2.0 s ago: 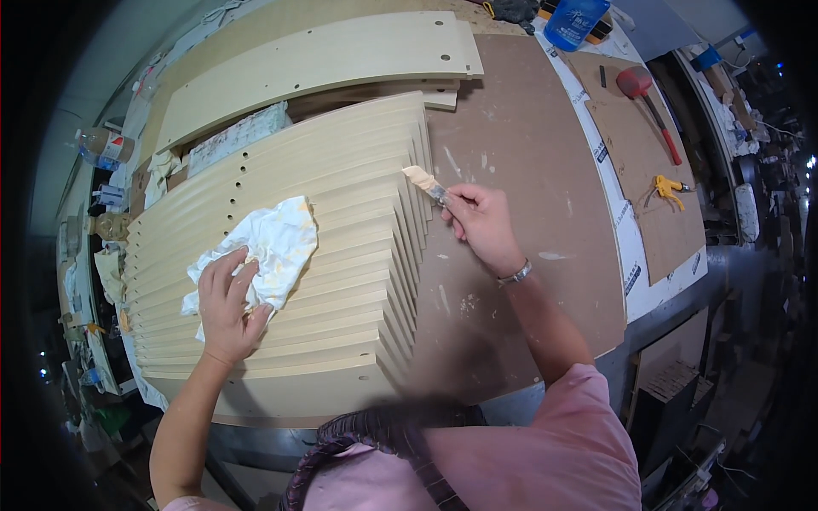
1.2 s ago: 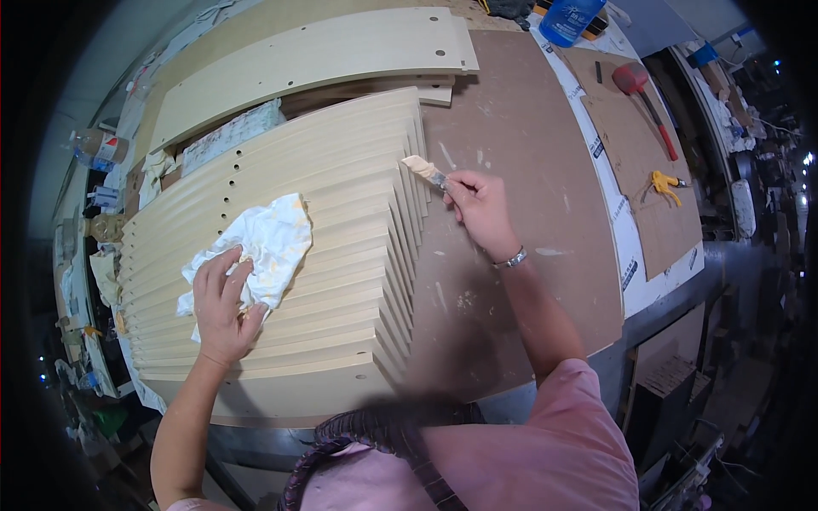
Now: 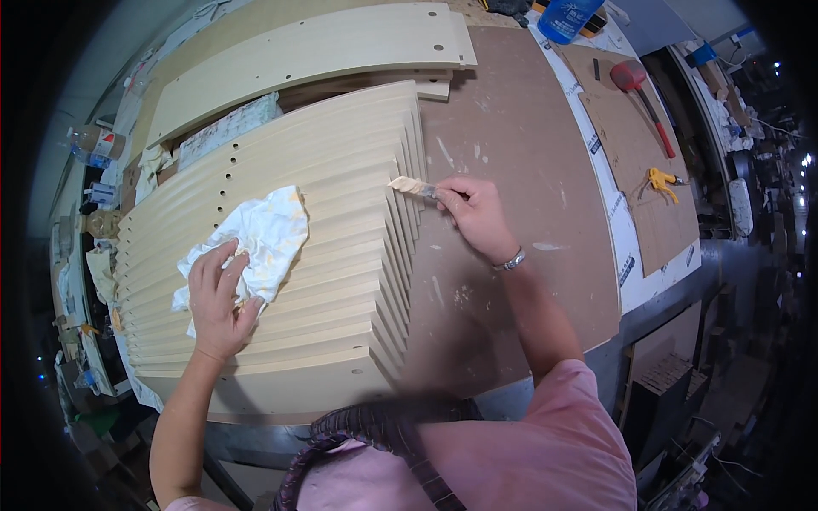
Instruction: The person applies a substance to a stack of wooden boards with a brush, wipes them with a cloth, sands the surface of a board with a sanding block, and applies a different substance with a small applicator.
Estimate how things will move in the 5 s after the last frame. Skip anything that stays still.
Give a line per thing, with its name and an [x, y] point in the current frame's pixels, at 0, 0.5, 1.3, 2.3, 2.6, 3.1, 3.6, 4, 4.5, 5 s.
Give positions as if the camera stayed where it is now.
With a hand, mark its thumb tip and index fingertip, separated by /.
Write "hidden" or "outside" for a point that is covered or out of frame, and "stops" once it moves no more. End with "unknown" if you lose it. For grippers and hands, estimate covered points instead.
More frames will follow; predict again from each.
small brush with paste-coated tip: [424, 190] [426, 189] [420, 207] [415, 248] [417, 246] [420, 256] [428, 276] [472, 289] [194, 430] [122, 365]
stained white cloth: [252, 248] [252, 248] [252, 248] [252, 248] [252, 248] [252, 248] [252, 248] [245, 247] [232, 285] [232, 285]
left hand: [259, 299]/[244, 258] [259, 299]/[244, 258] [258, 299]/[244, 258] [256, 295]/[243, 256] [257, 295]/[244, 256] [257, 292]/[245, 255] [258, 290]/[245, 253] [254, 281]/[238, 250] [271, 371]/[270, 366] [134, 364]/[139, 365]
right hand: [440, 192]/[434, 193] [444, 191]/[435, 192] [438, 206]/[430, 207] [435, 241]/[427, 244] [437, 241]/[430, 244] [443, 248]/[437, 250] [449, 267]/[441, 270] [475, 280]/[462, 280] [285, 349]/[269, 327] [253, 381]/[254, 362]

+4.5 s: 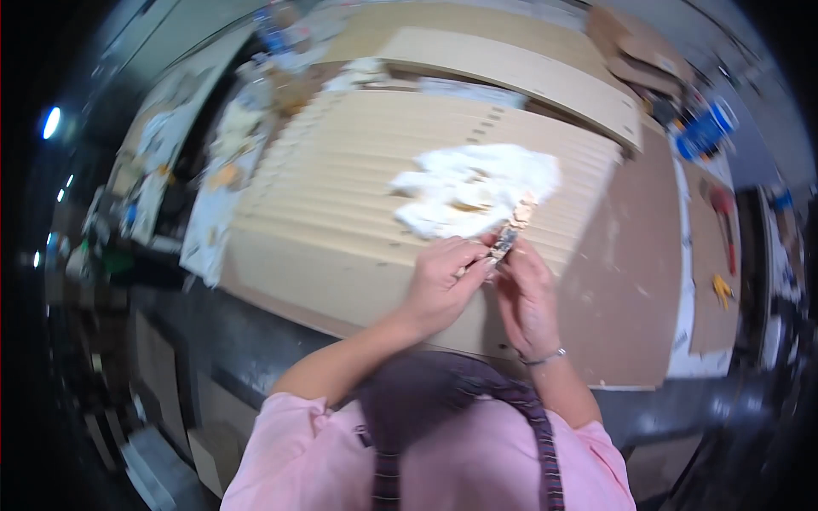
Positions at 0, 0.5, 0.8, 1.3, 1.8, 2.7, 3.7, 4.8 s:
small brush with paste-coated tip: [507, 236] [201, 216] [226, 192] [200, 195] hidden hidden hidden hidden
stained white cloth: [473, 189] [473, 189] [473, 189] [473, 189] [525, 245] [582, 232] [581, 230] [563, 253]
left hand: [487, 265]/[485, 262] [210, 226]/[214, 231] [229, 201]/[231, 205] [319, 195]/[327, 175] [493, 267]/[517, 255] [445, 255]/[455, 250] stops
right hand: [515, 252]/[497, 235] [444, 273]/[433, 264] [407, 269]/[401, 259] [421, 237]/[358, 227] [511, 291]/[504, 265] [562, 244]/[572, 230] [572, 251]/[572, 246] [543, 283]/[544, 269]

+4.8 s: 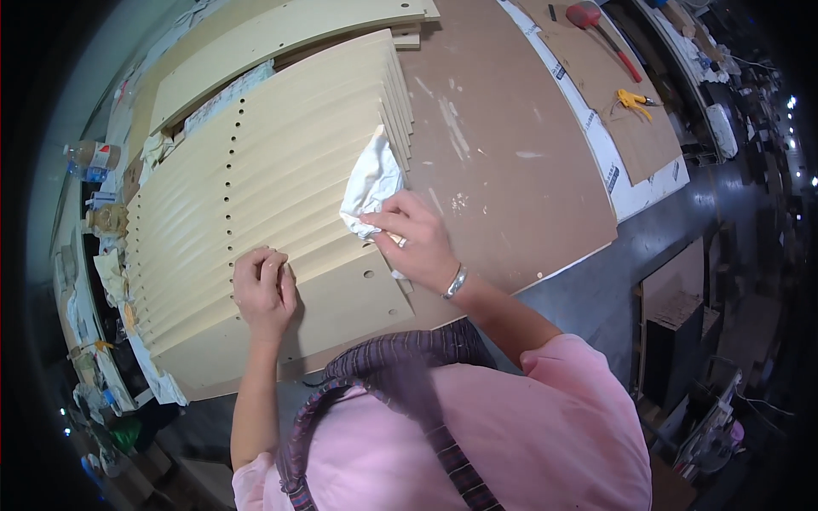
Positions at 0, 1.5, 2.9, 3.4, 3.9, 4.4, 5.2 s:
stained white cloth: [373, 192] [392, 115] [418, 78] [410, 80] [347, 66] [364, 58] [282, 89]
right hand: [381, 232]/[368, 220] [401, 102]/[393, 92] [419, 99]/[426, 81] [408, 94]/[418, 83] [373, 69]/[362, 56] [393, 57]/[381, 49] [322, 99]/[309, 89]

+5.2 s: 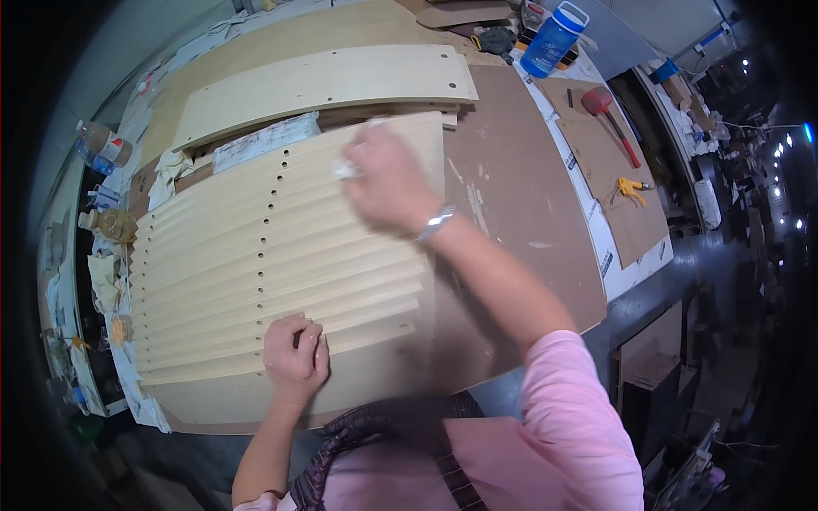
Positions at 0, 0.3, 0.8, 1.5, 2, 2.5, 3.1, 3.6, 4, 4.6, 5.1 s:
stained white cloth: [350, 162] [472, 176] [452, 219] [449, 245] [443, 267] [467, 259] [379, 299] [436, 284] [445, 265] [458, 325] [401, 296]
left hand: [320, 336]/[318, 329] [322, 336]/[320, 328] [319, 332]/[317, 325] [316, 332]/[314, 324] [315, 332]/[313, 324] [318, 333]/[316, 322] [364, 344]/[392, 329] [410, 317]/[432, 305] [422, 302]/[447, 295] [422, 373]/[444, 336] [370, 356]/[365, 319]
right hand: [374, 172]/[363, 159] [469, 167]/[458, 159] [458, 228]/[453, 223] [444, 247]/[448, 240] [445, 253]/[448, 248] [466, 246]/[474, 238] [424, 346]/[437, 332] [396, 361]/[428, 353] [393, 354]/[422, 353] [439, 344]/[444, 321] [406, 327]/[410, 306]

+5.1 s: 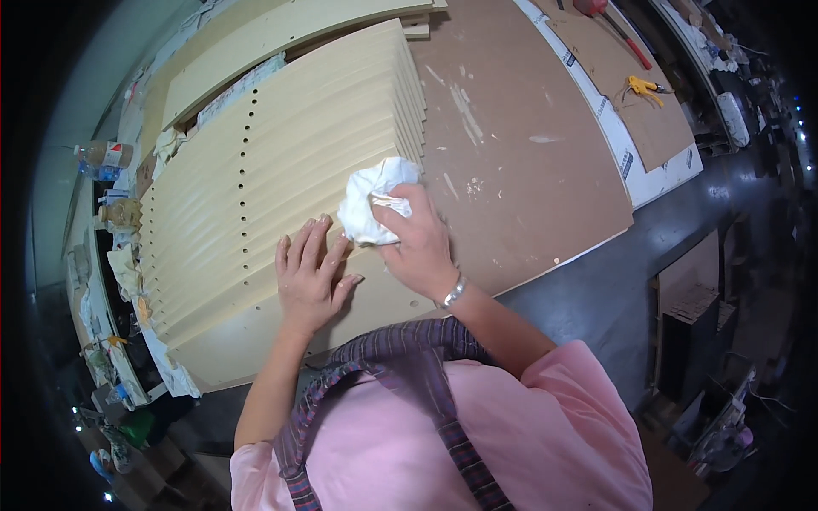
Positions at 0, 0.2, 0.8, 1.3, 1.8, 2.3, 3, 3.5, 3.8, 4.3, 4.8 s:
stained white cloth: [377, 202] [436, 211] [383, 239] [302, 311] [277, 345] [302, 264] [248, 210] [360, 119] [352, 76] [331, 102] [258, 128]
left hand: [359, 275]/[346, 233] [360, 275]/[347, 235] [382, 278]/[358, 225] [301, 319]/[289, 295] [274, 339]/[253, 331] [311, 266]/[309, 239] [260, 181]/[253, 154] [379, 107]/[400, 86] [353, 52]/[361, 38] [337, 106]/[354, 88] [254, 114]/[253, 97]
right hand: [388, 235]/[387, 210] [439, 210]/[436, 191] [376, 277]/[365, 235] [396, 288]/[424, 216] [398, 268]/[424, 202] [391, 266]/[418, 207] [391, 271]/[416, 217] [392, 272]/[410, 227] [386, 275]/[405, 231] stops

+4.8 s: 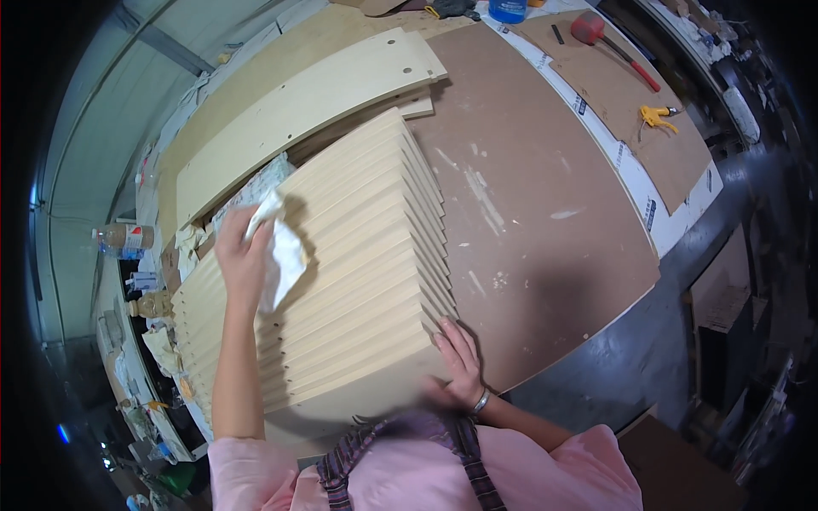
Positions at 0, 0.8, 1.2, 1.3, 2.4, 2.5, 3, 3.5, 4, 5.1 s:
small brush with paste-coated tip: hidden [186, 421] [200, 403] [199, 401] [224, 420] [244, 420] [441, 284] [441, 207] [436, 203] [435, 183]
stained white cloth: [276, 249] [266, 319] [266, 319] [266, 319] [266, 319] [266, 319] [261, 321] [258, 310] stops
left hand: [268, 228]/[263, 210] [205, 418]/[204, 414] [211, 406]/[212, 407] [211, 403]/[211, 405] [253, 415]/[257, 413] [274, 414]/[280, 412] [277, 353]/[266, 337] [273, 319]/[253, 292] [271, 324]/[252, 296] unknown
right hand: [425, 374]/[438, 335] [471, 333]/[490, 294] [471, 350]/[487, 326] [461, 356]/[476, 333] [258, 418]/[249, 404] [277, 419]/[267, 406] [453, 281]/[444, 284] [458, 211]/[453, 213] [454, 207]/[450, 207] [455, 187]/[450, 184]

